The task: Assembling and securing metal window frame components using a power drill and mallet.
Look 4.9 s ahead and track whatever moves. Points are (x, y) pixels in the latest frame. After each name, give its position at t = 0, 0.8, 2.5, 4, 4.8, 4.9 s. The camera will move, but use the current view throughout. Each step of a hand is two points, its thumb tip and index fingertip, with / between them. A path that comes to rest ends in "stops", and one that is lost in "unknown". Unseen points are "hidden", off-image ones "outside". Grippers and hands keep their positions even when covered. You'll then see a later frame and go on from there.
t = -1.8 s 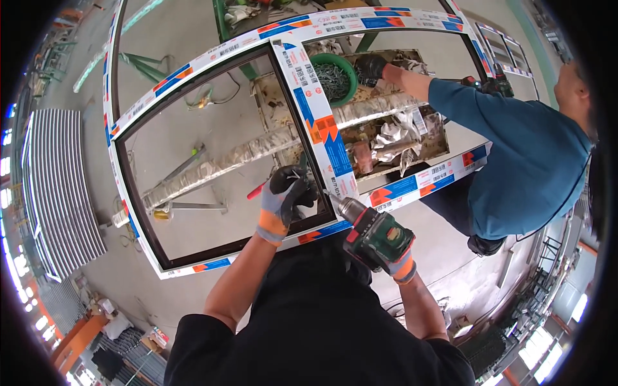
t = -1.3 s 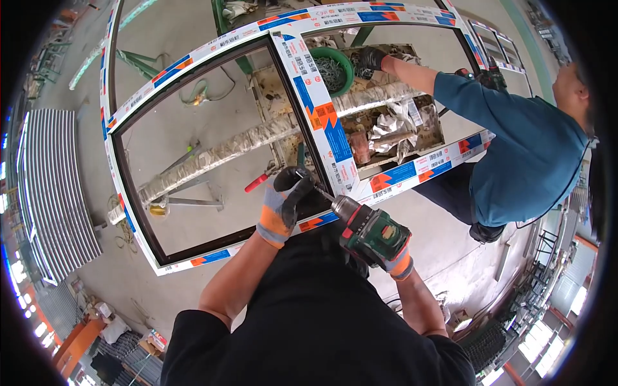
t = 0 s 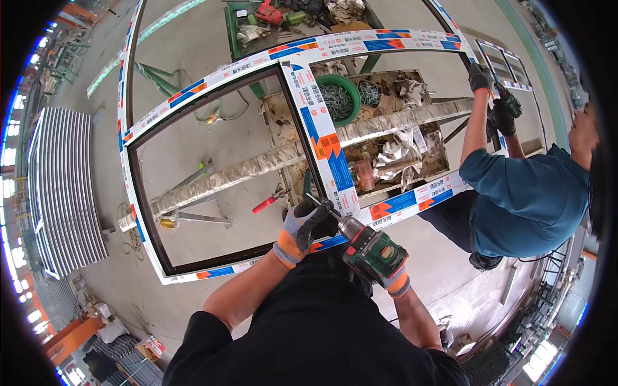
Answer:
green cordless drill: (375, 251) (375, 243) (436, 222) (421, 209) (405, 198) (405, 194)
silver screw: (313, 199) (313, 186) hidden hidden hidden hidden
silver screw: hidden hidden hidden (361, 113) (351, 134) (354, 139)
left hand: (324, 206)/(330, 210) (322, 195)/(330, 198) (347, 130)/(343, 127) (353, 111)/(362, 107) (346, 131)/(351, 131) (348, 133)/(352, 134)
right hand: (357, 260)/(356, 250) (358, 253)/(358, 238) (429, 228)/(423, 235) (406, 220)/(401, 220) (382, 212)/(389, 195) (382, 210)/(386, 198)

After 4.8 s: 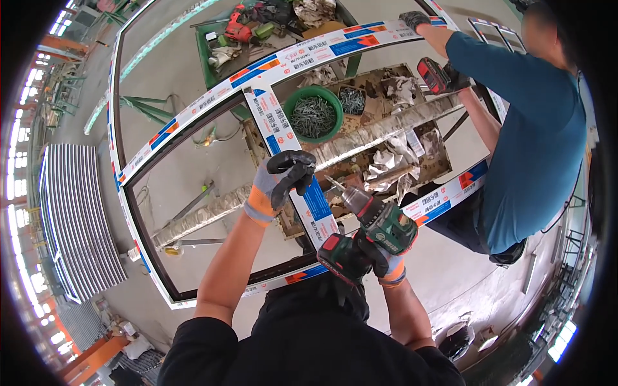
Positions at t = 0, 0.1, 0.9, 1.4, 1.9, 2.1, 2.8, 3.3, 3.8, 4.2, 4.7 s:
green cordless drill: (386, 225) (383, 223) (370, 216) (370, 219) (362, 217) (357, 204) (336, 124) (330, 114) stops
silver screw: (311, 167) (314, 172) (313, 175) (307, 173) (303, 176) (307, 148) (319, 77) (311, 73) stops
left hand: (303, 165)/(311, 162) (305, 167)/(313, 166) (311, 176)/(311, 174) (302, 164)/(300, 168) (287, 170)/(295, 167) (294, 167)/(307, 155) (271, 53)/(263, 57) (268, 53)/(259, 57) stops
right hand: (361, 242)/(367, 224) (357, 243)/(361, 230) (349, 239)/(350, 223) (346, 241)/(350, 224) (341, 240)/(341, 226) (334, 225)/(335, 217) (321, 126)/(315, 126) (317, 115)/(310, 113) (312, 113)/(307, 111) stops

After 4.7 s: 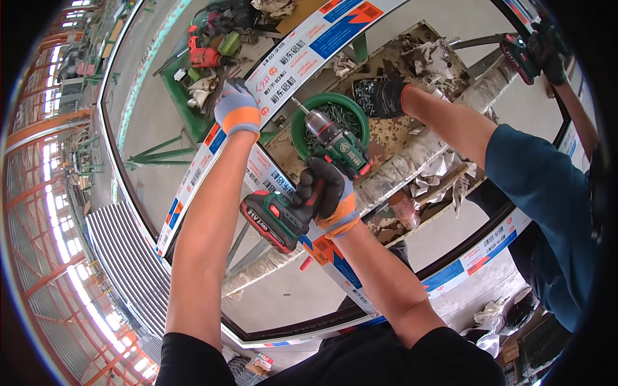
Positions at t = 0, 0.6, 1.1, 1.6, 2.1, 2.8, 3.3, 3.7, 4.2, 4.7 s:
green cordless drill: (341, 149) (338, 143) (338, 142) (334, 135) (337, 133) (458, 292) (405, 355) (389, 368) (386, 368) (404, 351)
silver screw: hidden hidden hidden hidden hidden hidden (332, 330) (324, 343) (323, 339) (337, 320)
left hand: (239, 80)/(233, 91) (237, 81)/(232, 89) (240, 82)/(232, 95) (240, 83)/(235, 96) (242, 84)/(236, 91) (263, 184)/(260, 176) (310, 325)/(326, 313) (309, 340)/(320, 333) (318, 339)/(327, 336) (321, 321)/(337, 319)
right hand: (316, 160)/(311, 163) (313, 160)/(309, 162) (313, 155)/(307, 158) (308, 149)/(306, 154) (309, 144)/(304, 146) (434, 306)/(438, 297) (390, 361)/(387, 361) (376, 373)/(374, 372) (376, 371)/(369, 372) (388, 357)/(382, 354)

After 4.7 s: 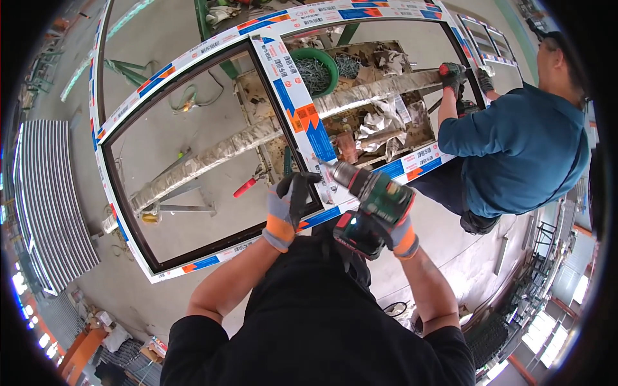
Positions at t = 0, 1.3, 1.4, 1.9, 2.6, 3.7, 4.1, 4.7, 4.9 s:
green cordless drill: (380, 196) (407, 119) (403, 120) (375, 127) (358, 117) (359, 124) (356, 121) (358, 126) (360, 133)
silver screw: (318, 160) (329, 125) (324, 127) (313, 141) (310, 126) (309, 132) (312, 127) hidden hidden
left hand: (295, 172)/(307, 178) (295, 94)/(300, 87) (295, 93)/(300, 86) (291, 99)/(296, 93) (291, 98)/(293, 92) (292, 97)/(295, 92) stops
right hand: (361, 218)/(360, 202) (415, 117)/(399, 111) (413, 118)/(398, 110) (377, 144)/(368, 124) (361, 129)/(353, 122) (360, 140)/(350, 120) (355, 136)/(347, 115) (357, 140)/(345, 126) (355, 145)/(345, 129)

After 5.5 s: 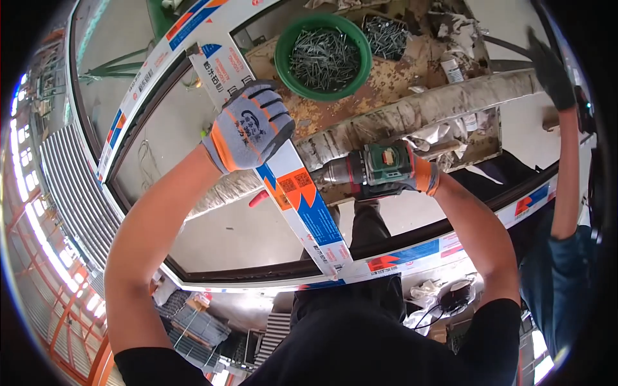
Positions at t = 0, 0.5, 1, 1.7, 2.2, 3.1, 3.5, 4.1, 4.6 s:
green cordless drill: (379, 164) (461, 195) (468, 196) (462, 169) (418, 332) (353, 365) (346, 283) (361, 168) (357, 175)
silver screw: hidden hidden hidden hidden (263, 317) (301, 343) hidden hidden hidden
left hand: (282, 131)/(281, 125) (364, 64)/(351, 68) (323, 63)/(312, 53) (324, 67)/(320, 58) (277, 320)/(284, 311) (300, 345)/(300, 341) (340, 298)/(337, 289) (379, 212)/(367, 207) (372, 213)/(364, 211)
right hand: (378, 186)/(366, 163) (445, 198)/(453, 186) (442, 195)/(455, 180) (437, 179)/(444, 169) (402, 329)/(392, 315) (360, 367)/(346, 367) (381, 305)/(402, 272) (399, 180)/(390, 122) (388, 183)/(373, 124)

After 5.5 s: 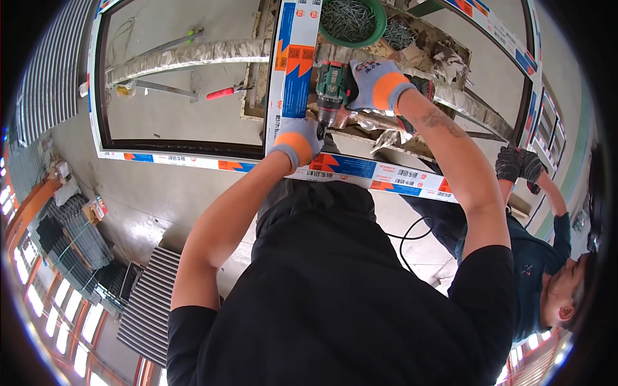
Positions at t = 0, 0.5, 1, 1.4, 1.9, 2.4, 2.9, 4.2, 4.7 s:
green cordless drill: (332, 88) (329, 86) (331, 83) (339, 92) (350, 96) (351, 94) (353, 95) stops
silver screw: hidden hidden (321, 144) (323, 144) (338, 149) stops
left hand: (319, 143)/(312, 136) (307, 125)/(305, 99) (306, 115)/(304, 89) (333, 75)/(328, 58) (345, 80)/(341, 59) (356, 73)/(352, 69) (359, 78)/(354, 70) (359, 79)/(352, 69) (359, 86)/(354, 77)
right hand: (353, 104)/(361, 73) (348, 100)/(355, 68) (351, 102)/(359, 70) (353, 102)/(362, 76) (367, 106)/(373, 80) (369, 108)/(373, 84) (366, 106)/(374, 79) (365, 105)/(375, 81) (366, 114)/(371, 88)

